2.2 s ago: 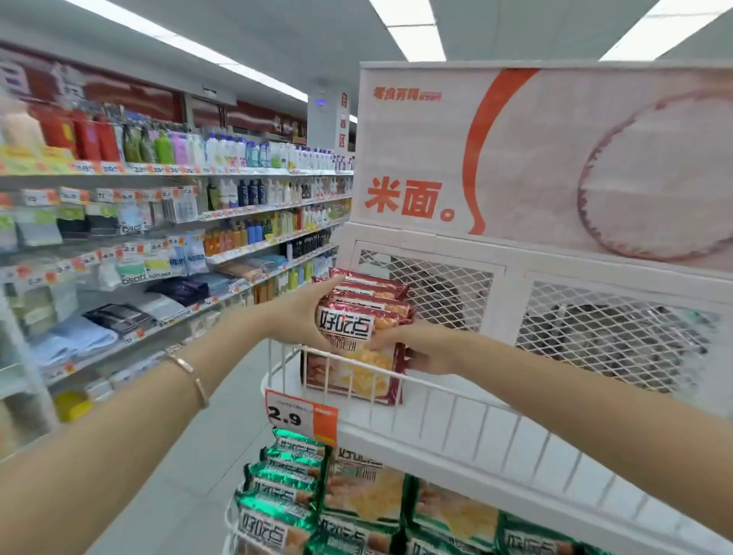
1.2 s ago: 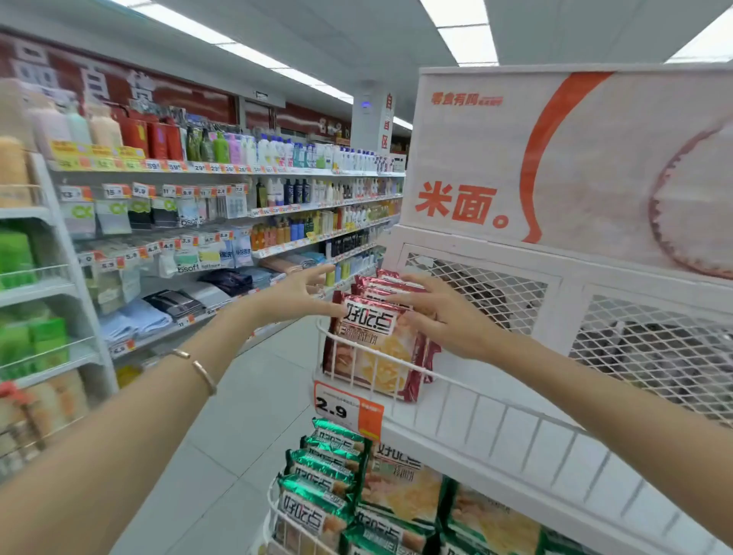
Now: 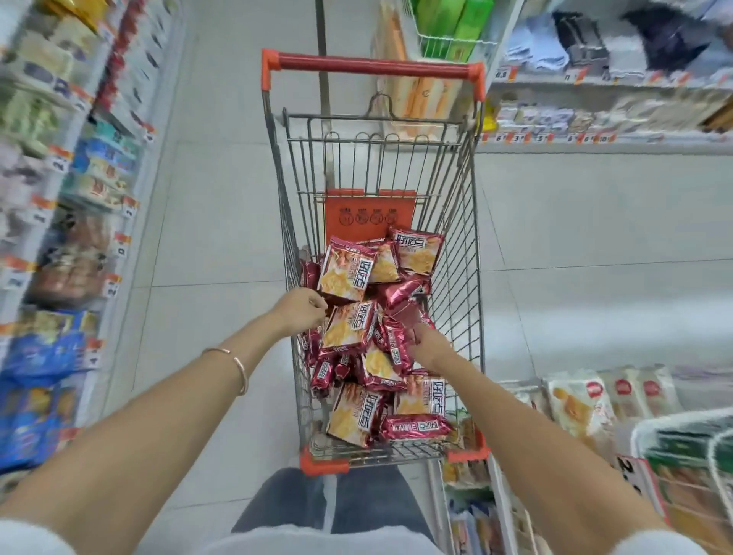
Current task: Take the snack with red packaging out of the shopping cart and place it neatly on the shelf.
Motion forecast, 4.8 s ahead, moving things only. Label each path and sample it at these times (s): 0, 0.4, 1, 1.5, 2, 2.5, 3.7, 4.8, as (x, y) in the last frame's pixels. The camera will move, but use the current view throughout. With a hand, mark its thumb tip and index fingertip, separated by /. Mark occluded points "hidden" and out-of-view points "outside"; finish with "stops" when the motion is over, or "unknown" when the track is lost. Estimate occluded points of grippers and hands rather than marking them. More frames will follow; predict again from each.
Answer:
red biscuit packet: (395, 341) (391, 321) (405, 299) (385, 324) (348, 283) (351, 279) (610, 268) hidden
red biscuit packet: (380, 368) (380, 368) (380, 368) (380, 368) (380, 368) (385, 358) (676, 230) hidden
left hand: (320, 316)/(327, 317) (341, 315)/(345, 311) (379, 266)/(363, 270) (390, 309)/(377, 313) (353, 279)/(330, 272) (354, 275)/(331, 261) (666, 212)/(624, 242) unknown
right hand: (409, 348)/(412, 344) (383, 337)/(394, 316) (431, 289)/(426, 283) (396, 279)/(392, 284) (387, 376)/(394, 388) (394, 367)/(397, 371) (705, 254)/(671, 252) unknown

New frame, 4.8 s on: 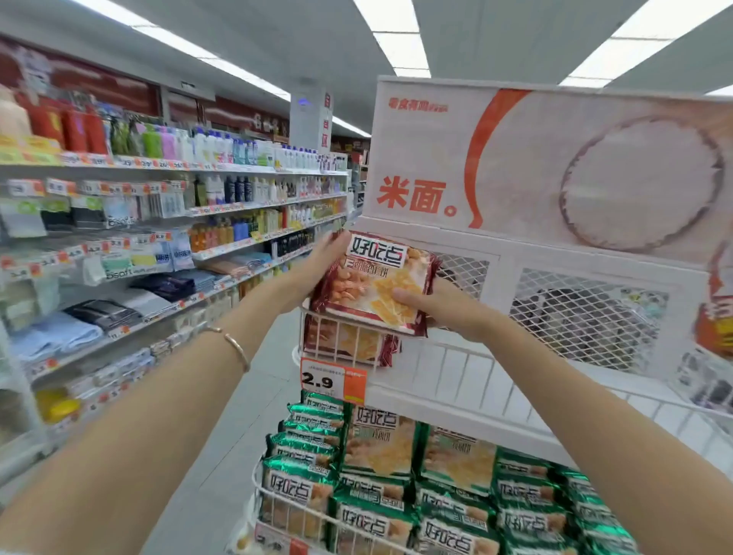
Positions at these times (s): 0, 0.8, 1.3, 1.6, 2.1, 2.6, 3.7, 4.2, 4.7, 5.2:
red biscuit packet: (366, 292) (345, 311) (340, 327) (350, 336) stops
red biscuit packet: (376, 283) (477, 269) (470, 266) (484, 267) (440, 312) (441, 313) hidden hidden hidden hidden
left hand: (362, 232)/(351, 246) (322, 311)/(337, 280) (394, 305)/(394, 287) (403, 285)/(388, 267) (419, 298)/(430, 275) (423, 299)/(430, 277) outside outside outside outside
right hand: (388, 292)/(390, 297) (485, 285)/(491, 282) (475, 278)/(487, 269) (485, 280)/(495, 269) (445, 323)/(459, 307) (472, 353)/(455, 332) outside outside outside outside

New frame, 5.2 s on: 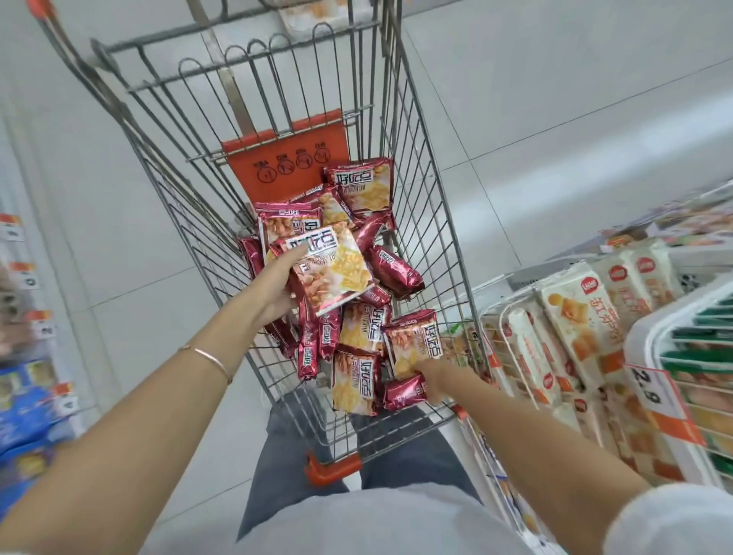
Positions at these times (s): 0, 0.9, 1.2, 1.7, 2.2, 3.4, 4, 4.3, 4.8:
red biscuit packet: (330, 267) (362, 289) (423, 313) hidden hidden hidden hidden hidden hidden
red biscuit packet: (408, 391) (369, 268) (441, 285) hidden hidden hidden hidden hidden hidden
left hand: (314, 247)/(320, 261) (371, 262)/(349, 287) (437, 258)/(404, 279) unknown
right hand: (438, 405)/(413, 367) (386, 227)/(373, 258) (446, 270)/(437, 263) unknown

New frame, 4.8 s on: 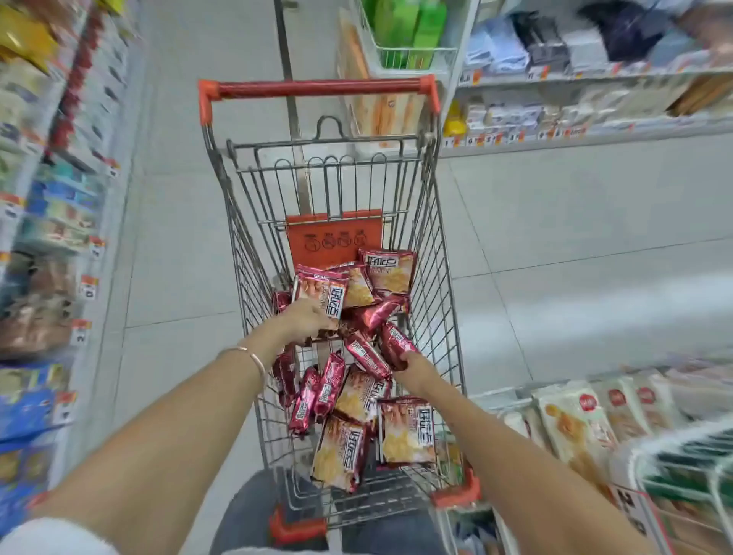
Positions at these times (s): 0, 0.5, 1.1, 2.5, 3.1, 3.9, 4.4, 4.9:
red biscuit packet: (366, 355) (362, 352) (373, 343) (318, 344) (334, 344) (347, 341) hidden hidden
red biscuit packet: (405, 431) (405, 431) (405, 431) (399, 429) (380, 354) (374, 319) hidden hidden
left hand: (332, 325)/(328, 326) (328, 321)/(332, 322) (360, 335)/(349, 341) (326, 321)/(304, 323) (340, 301)/(317, 310) (356, 315)/(343, 299) unknown
right hand: (400, 378)/(403, 370) (367, 382)/(376, 355) (405, 385)/(388, 347) (415, 427)/(405, 409) (368, 333)/(357, 306) (385, 307)/(369, 339) unknown

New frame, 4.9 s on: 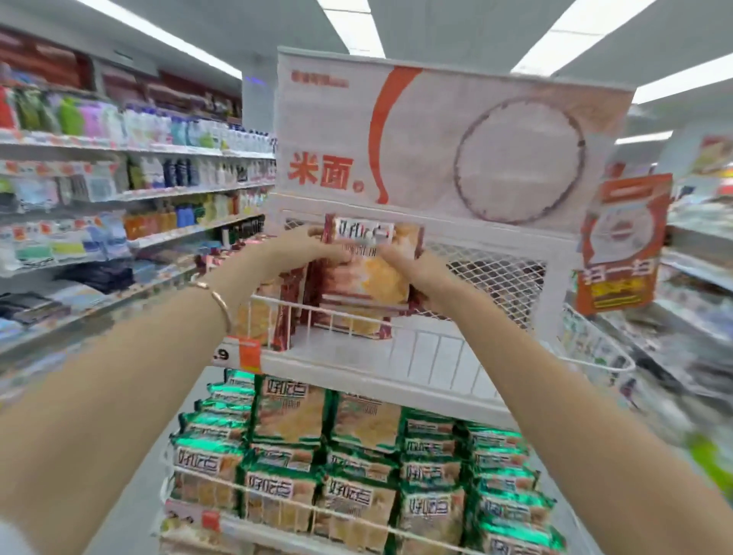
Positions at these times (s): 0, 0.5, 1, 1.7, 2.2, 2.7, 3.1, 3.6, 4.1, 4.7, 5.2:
red biscuit packet: (366, 278) (334, 312) (338, 310) (330, 315) hidden hidden hidden hidden hidden hidden hidden
red biscuit packet: (370, 261) (326, 323) (330, 322) stops
left hand: (359, 260)/(343, 243) (346, 294)/(334, 263) (344, 297)/(334, 268) (248, 249)/(236, 242) outside outside outside outside outside outside outside
right hand: (366, 248)/(381, 257) (349, 273)/(343, 303) (386, 245)/(356, 301) (313, 257)/(319, 258) outside outside outside outside outside outside outside

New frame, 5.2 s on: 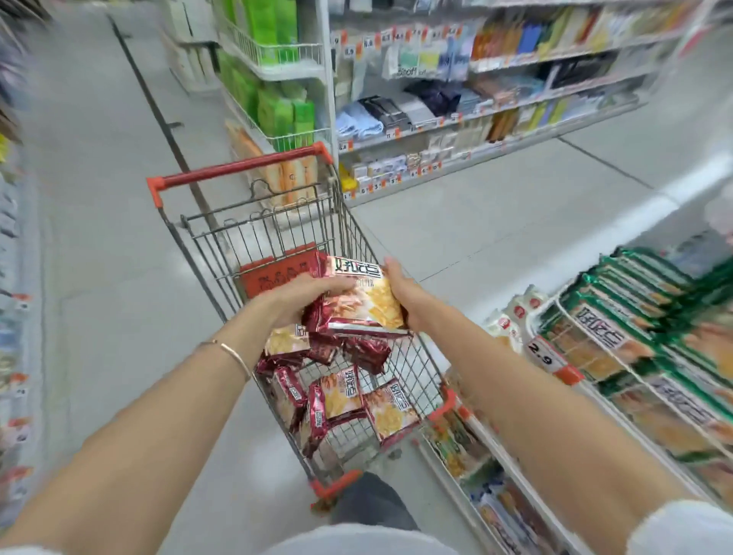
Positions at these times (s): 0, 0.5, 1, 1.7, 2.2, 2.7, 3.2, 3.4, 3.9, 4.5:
red biscuit packet: (349, 307) outside hidden outside outside outside hidden hidden hidden hidden
red biscuit packet: (360, 295) outside outside outside outside outside outside hidden hidden hidden
left hand: (358, 287)/(348, 302) outside unknown
right hand: (382, 258)/(367, 294) outside unknown

